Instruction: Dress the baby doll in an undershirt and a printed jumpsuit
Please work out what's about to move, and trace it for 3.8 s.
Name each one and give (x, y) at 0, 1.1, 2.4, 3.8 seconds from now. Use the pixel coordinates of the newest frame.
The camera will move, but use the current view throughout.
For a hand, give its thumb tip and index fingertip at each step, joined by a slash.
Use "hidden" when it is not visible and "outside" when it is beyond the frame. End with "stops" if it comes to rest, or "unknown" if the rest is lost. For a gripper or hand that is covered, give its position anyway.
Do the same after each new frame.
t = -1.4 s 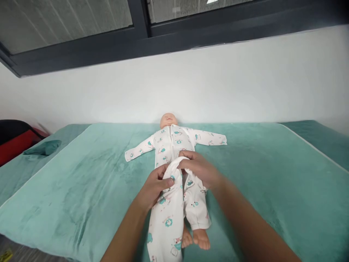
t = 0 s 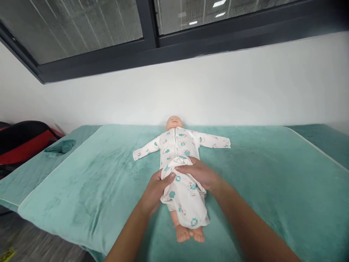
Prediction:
white printed baby pants: (184, 193) (185, 251) (172, 240) (164, 222)
left hand: (177, 176)/(180, 172) (173, 258)/(175, 255) (153, 243)/(157, 223) (157, 193)/(155, 190)
right hand: (176, 169)/(171, 164) (181, 220)/(191, 221) (171, 221)/(174, 217) (171, 197)/(167, 199)

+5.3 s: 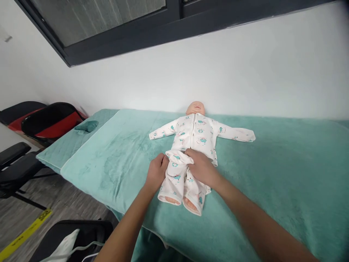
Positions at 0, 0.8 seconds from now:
left hand: (168, 158)/(166, 167) (168, 170)/(163, 182)
right hand: (192, 163)/(185, 162) (191, 168)/(183, 169)

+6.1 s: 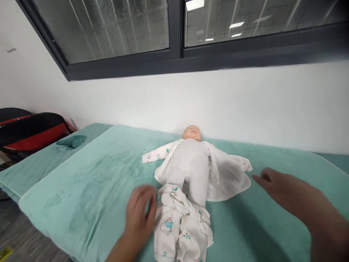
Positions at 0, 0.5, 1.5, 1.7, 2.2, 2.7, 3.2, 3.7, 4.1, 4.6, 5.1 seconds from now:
white printed baby pants: (182, 226) (182, 226) (192, 211) (192, 213) (193, 202) (196, 206) (195, 206) (195, 206) (196, 205) stops
white printed baby shirt: (204, 162) (195, 157) (180, 150) stops
left hand: (155, 195)/(160, 188) (165, 144)/(166, 145) (185, 184)/(173, 177) (176, 179)/(164, 175) (178, 155)/(175, 160) (176, 161)/(173, 167) unknown

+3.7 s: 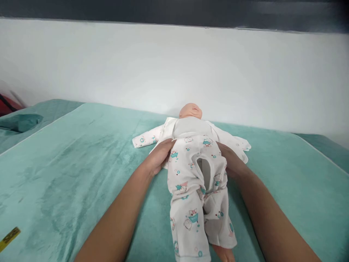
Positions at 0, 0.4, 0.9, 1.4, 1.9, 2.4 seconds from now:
white printed baby pants: (197, 191) (198, 190) (195, 189) (196, 187) (196, 183) (191, 180)
left hand: (182, 143)/(182, 146) (179, 141)/(179, 143) (175, 138)/(174, 140) (173, 128)/(171, 136) (178, 131)/(176, 134) (173, 125)/(172, 128)
right hand: (209, 147)/(203, 146) (208, 151)/(204, 140) (212, 148)/(210, 140) (211, 134)/(210, 138) (207, 130)/(206, 132) (206, 125)/(203, 129)

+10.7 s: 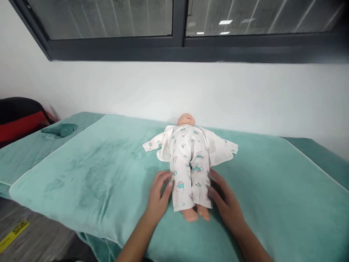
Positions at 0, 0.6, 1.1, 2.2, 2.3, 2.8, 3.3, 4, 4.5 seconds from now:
left hand: (170, 183)/(174, 175) (184, 216)/(188, 217) (192, 221)/(198, 209) (183, 220)/(189, 218) (181, 220)/(189, 218) (179, 221)/(186, 215) (163, 190)/(165, 188) (167, 157)/(167, 154) (165, 146)/(159, 142)
right hand: (210, 189)/(208, 174) (221, 216)/(221, 215) (212, 227)/(208, 217) (192, 216)/(186, 219) (192, 219)/(186, 219) (193, 225)/(188, 229) (204, 220)/(201, 219) (188, 147)/(187, 148) (220, 147)/(225, 149)

